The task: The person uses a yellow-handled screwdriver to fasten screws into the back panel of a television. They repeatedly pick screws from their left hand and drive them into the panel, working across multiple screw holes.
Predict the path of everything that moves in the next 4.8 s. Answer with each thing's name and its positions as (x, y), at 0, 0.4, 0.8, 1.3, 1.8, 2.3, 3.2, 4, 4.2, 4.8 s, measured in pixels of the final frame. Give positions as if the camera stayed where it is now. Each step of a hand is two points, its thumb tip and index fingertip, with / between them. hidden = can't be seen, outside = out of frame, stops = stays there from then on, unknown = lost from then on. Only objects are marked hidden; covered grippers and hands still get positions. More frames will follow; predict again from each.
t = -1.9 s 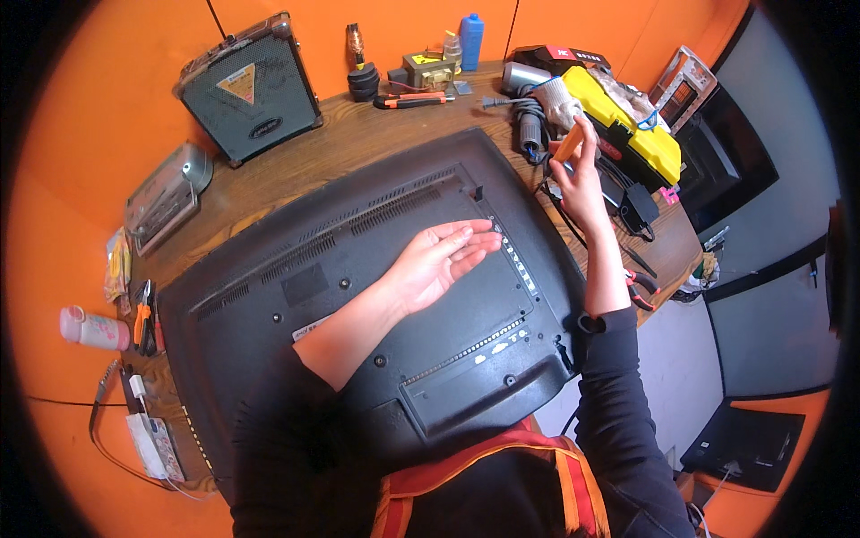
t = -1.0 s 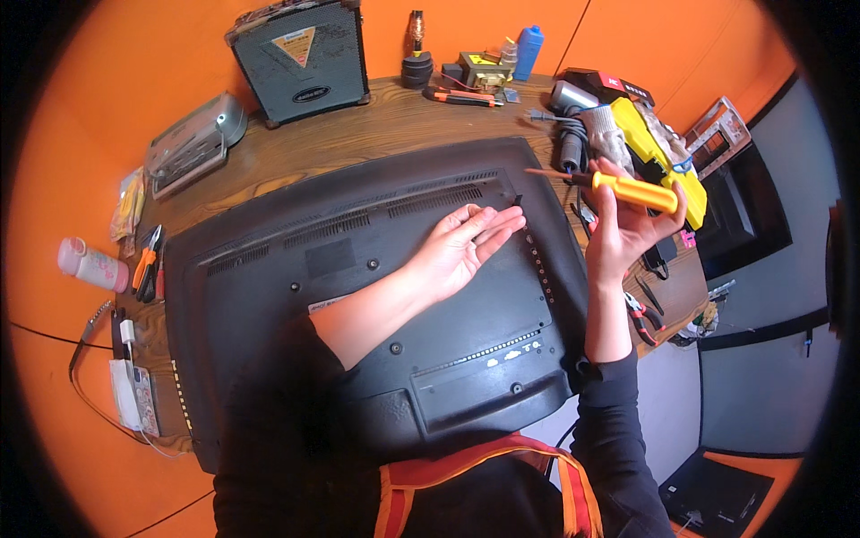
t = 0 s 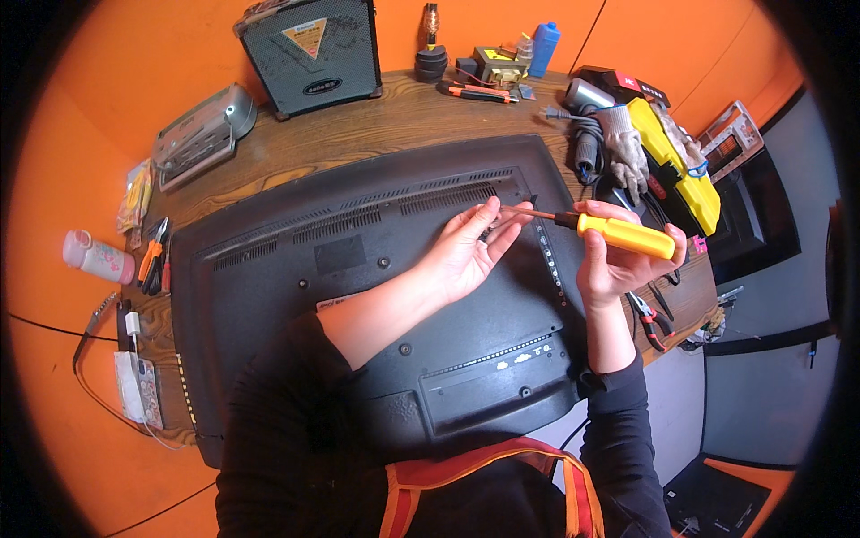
yellow-handled screwdriver: (598, 229) (589, 233) (551, 279) (604, 232) (610, 125) (589, 124) (581, 119) (587, 112) stops
handful of small black screws: (485, 234) (484, 235) (481, 232) (483, 231) (489, 238) (486, 242) (491, 243) (501, 239) stops
small black screw: hidden (494, 223) (492, 214) (518, 187) hidden hidden hidden hidden hidden hidden
left hand: (490, 195)/(507, 206) (488, 194)/(507, 204) (486, 190)/(501, 204) (457, 184)/(509, 210) (460, 188)/(516, 225) (459, 191)/(515, 228) (465, 193)/(524, 229) (481, 191)/(534, 225) stops
right hand: (584, 227)/(663, 220) (574, 234)/(654, 223) (587, 322)/(540, 252) (589, 231)/(647, 216) (592, 123)/(641, 111) (573, 124)/(615, 103) (568, 124)/(601, 97) (571, 120)/(602, 92) (580, 120)/(605, 92) (579, 125)/(604, 95)

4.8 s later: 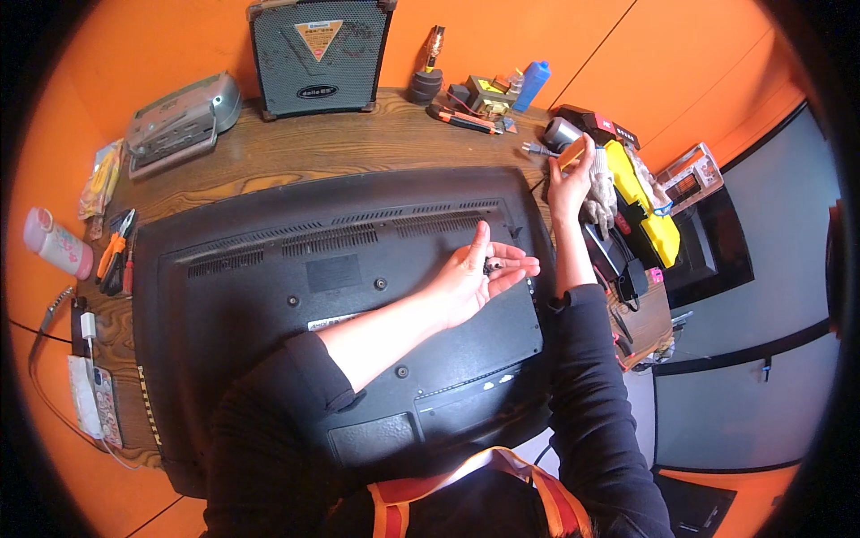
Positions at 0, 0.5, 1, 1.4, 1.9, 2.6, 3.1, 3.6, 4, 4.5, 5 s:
left hand: (478, 220)/(519, 254) (478, 220)/(519, 255) (480, 219)/(521, 256) (479, 219)/(522, 256) (477, 218)/(521, 255) (518, 262)/(521, 260) stops

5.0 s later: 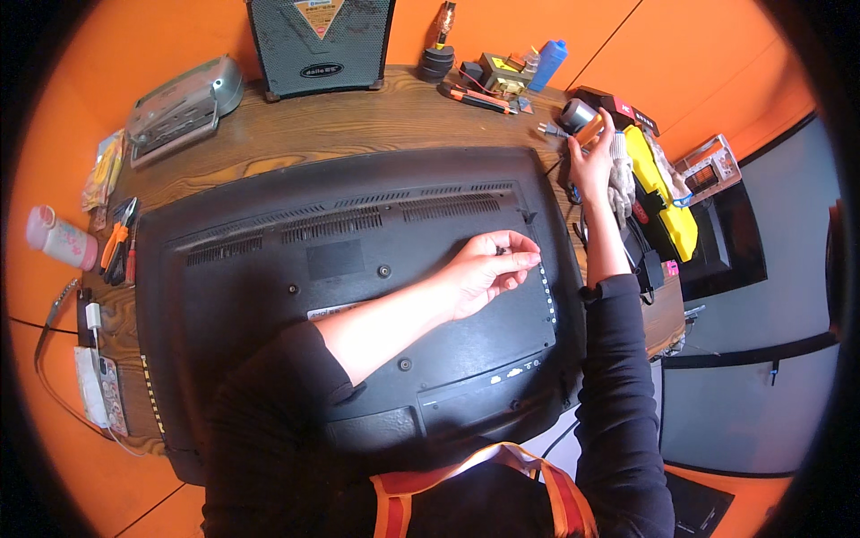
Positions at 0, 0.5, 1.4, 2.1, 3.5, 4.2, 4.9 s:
yellow-handled screwdriver: (585, 134) (579, 132) (587, 139) (702, 320) (599, 381) (523, 352) (229, 394)
right hand: (573, 139)/(603, 112) (568, 139)/(598, 107) (574, 147)/(610, 123) (707, 326)/(733, 326) (607, 396)/(638, 367) (514, 363)/(568, 297) (224, 414)/(173, 327)

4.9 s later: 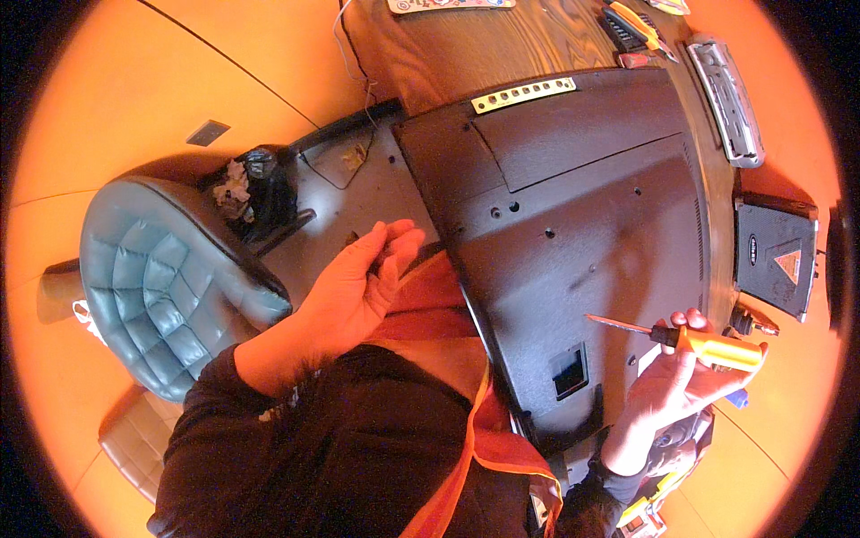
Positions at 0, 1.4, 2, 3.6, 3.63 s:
yellow-handled screwdriver: (688, 340) (689, 174) (689, 181) (704, 210) (703, 209)
left hand: (369, 225)/(400, 225) (602, 135)/(617, 122) (603, 139)/(617, 136) (595, 116)/(607, 127) (595, 115)/(607, 128)
right hand: (688, 350)/(756, 341) (703, 177)/(723, 181) (704, 186)/(739, 189) (716, 217)/(763, 236) (716, 217)/(763, 236)

